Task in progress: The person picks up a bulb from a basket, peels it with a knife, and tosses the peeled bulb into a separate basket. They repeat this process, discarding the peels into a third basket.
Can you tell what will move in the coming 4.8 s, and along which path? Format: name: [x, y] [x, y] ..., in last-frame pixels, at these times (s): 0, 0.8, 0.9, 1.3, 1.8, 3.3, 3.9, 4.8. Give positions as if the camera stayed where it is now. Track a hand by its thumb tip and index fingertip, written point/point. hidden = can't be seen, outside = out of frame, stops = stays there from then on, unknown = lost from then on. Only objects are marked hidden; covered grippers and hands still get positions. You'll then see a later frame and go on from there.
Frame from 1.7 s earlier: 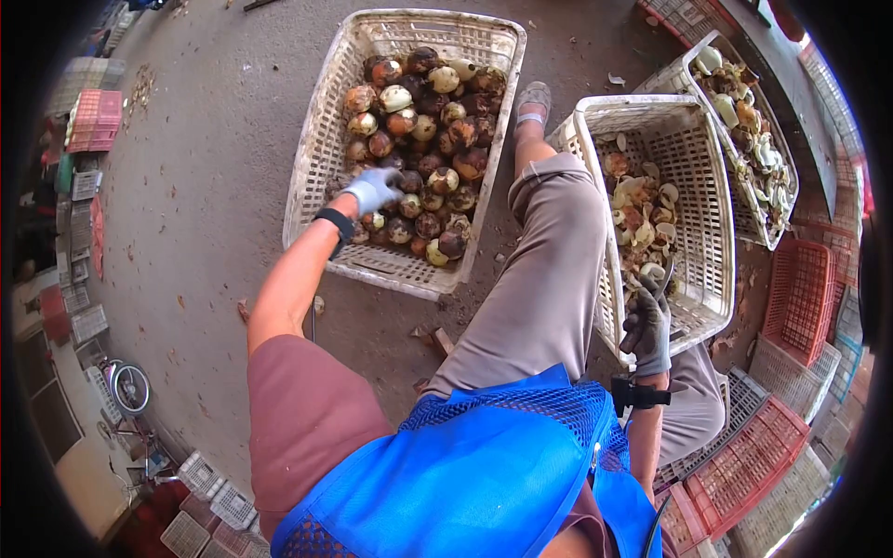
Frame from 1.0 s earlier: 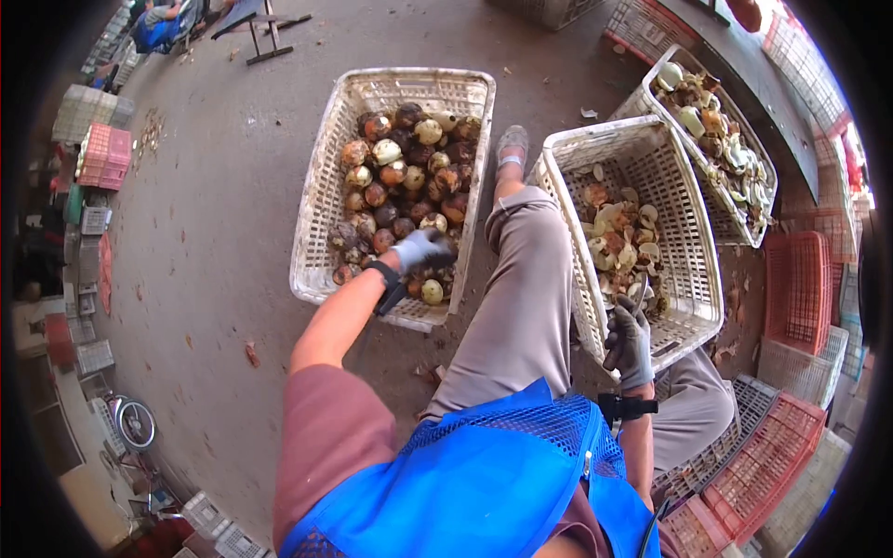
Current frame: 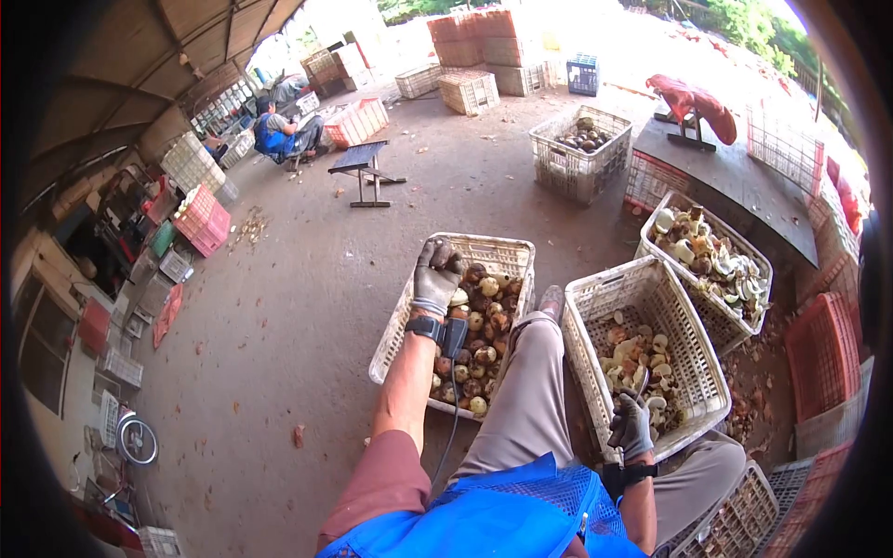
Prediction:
curved knife: [640, 384] [624, 337] [620, 341] [628, 351] [616, 368] [654, 390] [635, 403] [647, 391]
dark brown onion: [445, 257] [606, 314] [619, 327] [620, 340] [621, 355] [636, 367] [634, 392] [638, 390]
left hand: [426, 244]/[434, 247] [612, 333]/[616, 309] [619, 347]/[624, 314] [624, 362]/[625, 334] [623, 386]/[626, 348] [638, 389]/[643, 352] [627, 416]/[645, 376] [633, 415]/[645, 377]
right hand: [625, 396]/[623, 391] [626, 370]/[647, 320] [625, 370]/[645, 320] [634, 380]/[655, 329] [627, 394]/[646, 339] [643, 405]/[674, 362] [633, 415]/[656, 372] [631, 395]/[652, 367]

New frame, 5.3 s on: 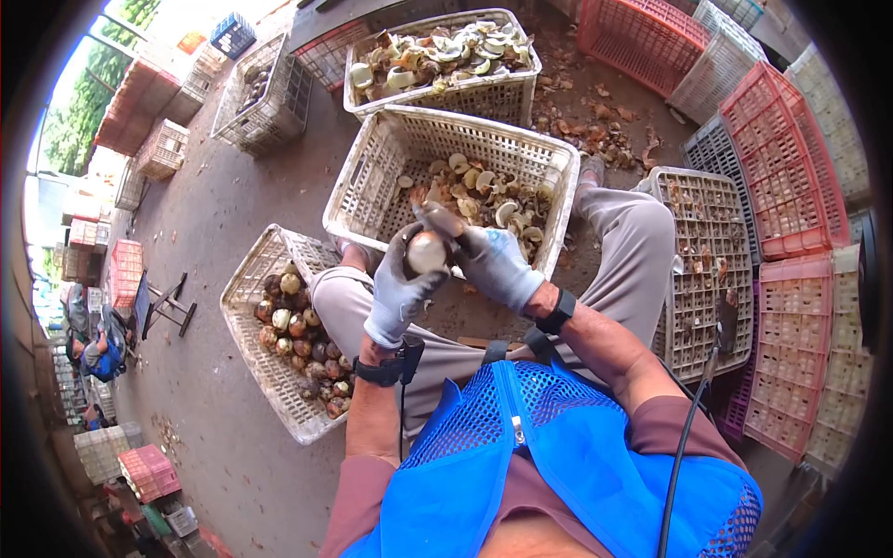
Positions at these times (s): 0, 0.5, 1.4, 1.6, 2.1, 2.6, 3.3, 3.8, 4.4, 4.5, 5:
curved knife: [437, 227] [440, 218] [433, 239] [422, 243] [434, 250] [428, 225] [442, 237] [450, 239] [475, 219] [478, 225] [473, 254]
dark brown onion: [426, 252] [404, 240] [392, 232] [387, 236] [390, 233] [395, 235] [405, 230] [409, 235] [426, 237] [426, 236] [435, 247]
left hand: [449, 270]/[422, 222] [382, 246]/[398, 212] [386, 242]/[395, 201] [379, 250]/[391, 208] [353, 249]/[392, 210] [367, 245]/[391, 213] [399, 236]/[386, 192] [429, 251]/[405, 207] [401, 222]/[425, 216] [402, 220]/[425, 213] [420, 225]/[444, 198]
right hand: [448, 252]/[435, 219] [452, 260]/[440, 228] [456, 254]/[416, 202] [451, 258]/[416, 208] [463, 264]/[428, 211] [460, 260]/[420, 212] [460, 262]/[429, 201] [466, 266]/[448, 207] [481, 248]/[465, 202] [488, 249]/[468, 202] [507, 273]/[464, 231]

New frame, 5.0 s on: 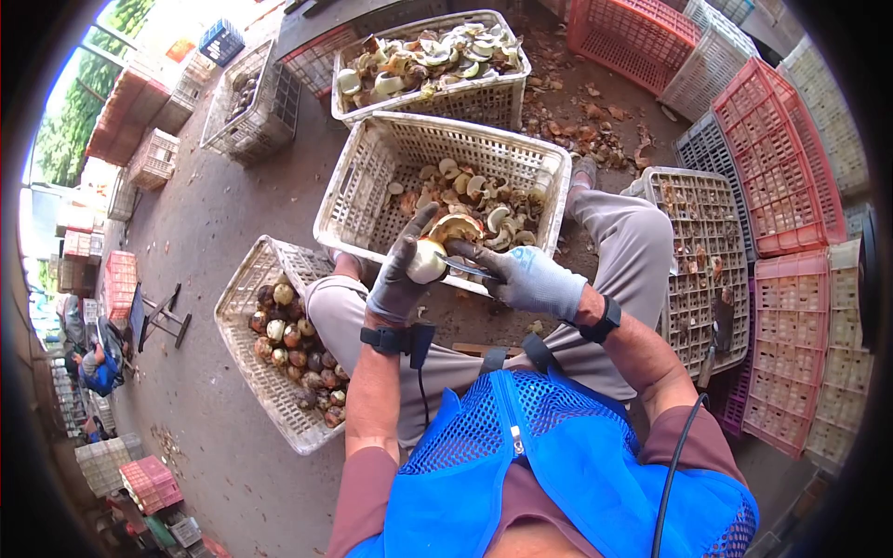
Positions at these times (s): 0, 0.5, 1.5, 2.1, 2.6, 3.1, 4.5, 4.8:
curved knife: [465, 266] [452, 260] [483, 206] [496, 214] [858, 227] [739, 137] [424, 246] [455, 260]
dark brown onion: [426, 261] [422, 263] [406, 242] [466, 250] [827, 201] hidden hidden hidden
pale onion: [275, 329] [275, 329] [275, 329] [275, 329] hidden hidden [270, 322] [268, 287]
left hand: [409, 240]/[434, 210] [427, 248]/[422, 206] [376, 257]/[416, 212] [467, 271]/[457, 217] [493, 267]/[484, 219] [265, 307]/[270, 292] [252, 327]/[263, 319] [256, 299]/[246, 280]
right hand: [499, 284]/[455, 243] [476, 275]/[438, 236] [505, 217]/[501, 206] [472, 261]/[467, 231] [827, 197]/[824, 188] [725, 155]/[726, 139] [419, 271]/[424, 262] [456, 266]/[454, 250]

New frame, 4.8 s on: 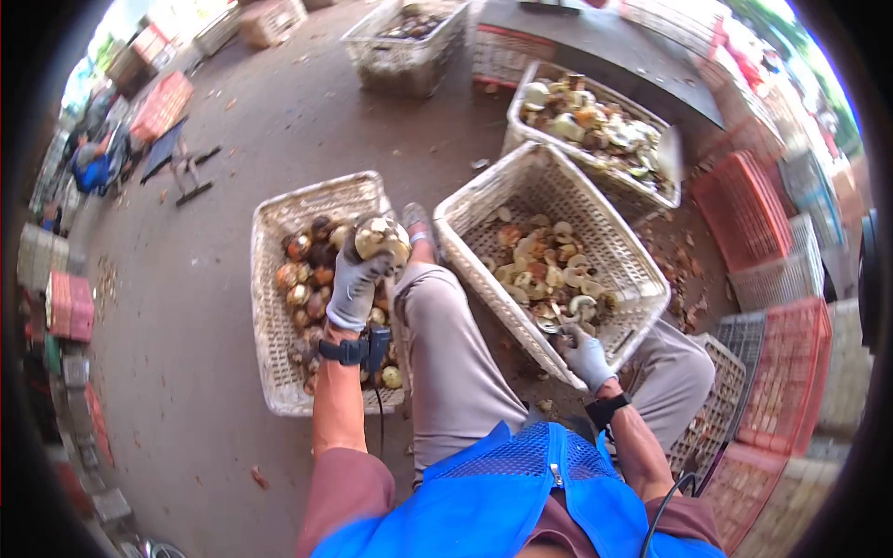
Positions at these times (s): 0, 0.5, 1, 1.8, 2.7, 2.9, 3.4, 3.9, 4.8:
curved knife: [562, 329] [586, 320] [594, 351] [635, 318] [619, 372] [614, 374] [618, 319] [625, 345] [620, 360]
pale onion: [380, 240] [619, 332] [631, 372] [660, 371] [679, 381] [672, 381] [660, 377] [649, 346] [653, 375]
left hand: [389, 256]/[377, 221] [587, 328]/[576, 287] [601, 359]/[594, 332] [611, 368]/[633, 315] [640, 381]/[626, 327] [630, 380]/[623, 330] [623, 370]/[617, 331] [606, 342]/[607, 314] [612, 363]/[615, 336]
right hand: [562, 336]/[565, 320] [595, 344]/[620, 290] [599, 357]/[626, 319] [639, 338]/[615, 354] [622, 377]/[663, 333] [618, 376]/[656, 335] [620, 345]/[641, 306] [611, 367]/[641, 324] [614, 369]/[644, 332]

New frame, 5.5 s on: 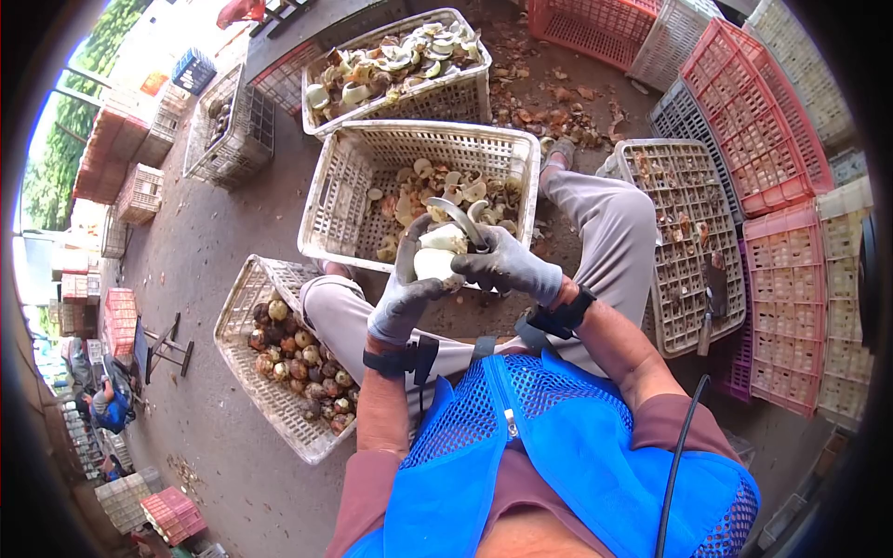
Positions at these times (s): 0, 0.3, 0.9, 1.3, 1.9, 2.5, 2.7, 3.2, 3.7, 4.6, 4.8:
curved knife: [459, 218] [488, 202] [448, 218] [471, 254] [454, 268] [449, 262] [441, 255] [447, 203] [473, 205] [731, 111] [579, 149]
pale onion: [440, 254] [429, 245] [418, 267] [434, 242] [411, 258] [416, 264] [409, 261] [400, 249] [450, 239] hidden hidden
left hand: [439, 285]/[430, 221] [415, 264]/[411, 222] [418, 282]/[406, 214] [413, 252]/[404, 219] [395, 267]/[407, 230] [405, 272]/[415, 227] [403, 273]/[406, 226] [367, 254]/[393, 223] [413, 251]/[421, 218] [258, 346]/[257, 329] [261, 382]/[264, 379]
right hand: [455, 253]/[442, 246] [461, 236]/[448, 235] [448, 258]/[439, 221] [435, 262]/[456, 225] [476, 275]/[461, 225] [478, 275]/[438, 238] [465, 277]/[435, 235] [459, 235]/[459, 193] [459, 246]/[451, 229] [723, 139]/[725, 123] [585, 185]/[580, 162]

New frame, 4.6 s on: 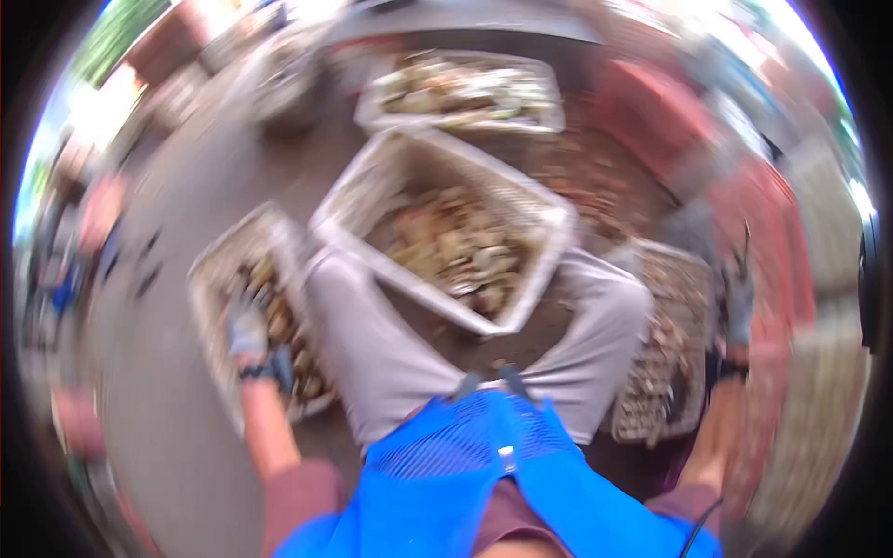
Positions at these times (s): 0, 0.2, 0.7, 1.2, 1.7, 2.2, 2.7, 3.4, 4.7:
curved knife: [745, 244] [614, 235] [453, 261] [452, 280] [357, 265] [438, 277] [479, 257] [473, 271] [467, 292]
mottled brown onion: hidden hidden [287, 332] [284, 315] [340, 249] [422, 261] [439, 268] [446, 259] [460, 281]
left hand: [242, 297]/[247, 281] [224, 334]/[228, 332] [300, 339]/[288, 324] [280, 314]/[289, 306] [336, 276]/[338, 234] [438, 288]/[422, 239] [447, 288]/[437, 248] [441, 274]/[440, 238] [466, 304]/[456, 257]
right hand: [731, 264]/[737, 252] [608, 267]/[610, 246] [469, 294]/[460, 271] [459, 296]/[454, 273] [390, 280]/[373, 216] [458, 281]/[462, 226] [504, 276]/[505, 232] [458, 287]/[473, 240] [483, 293]/[489, 243]

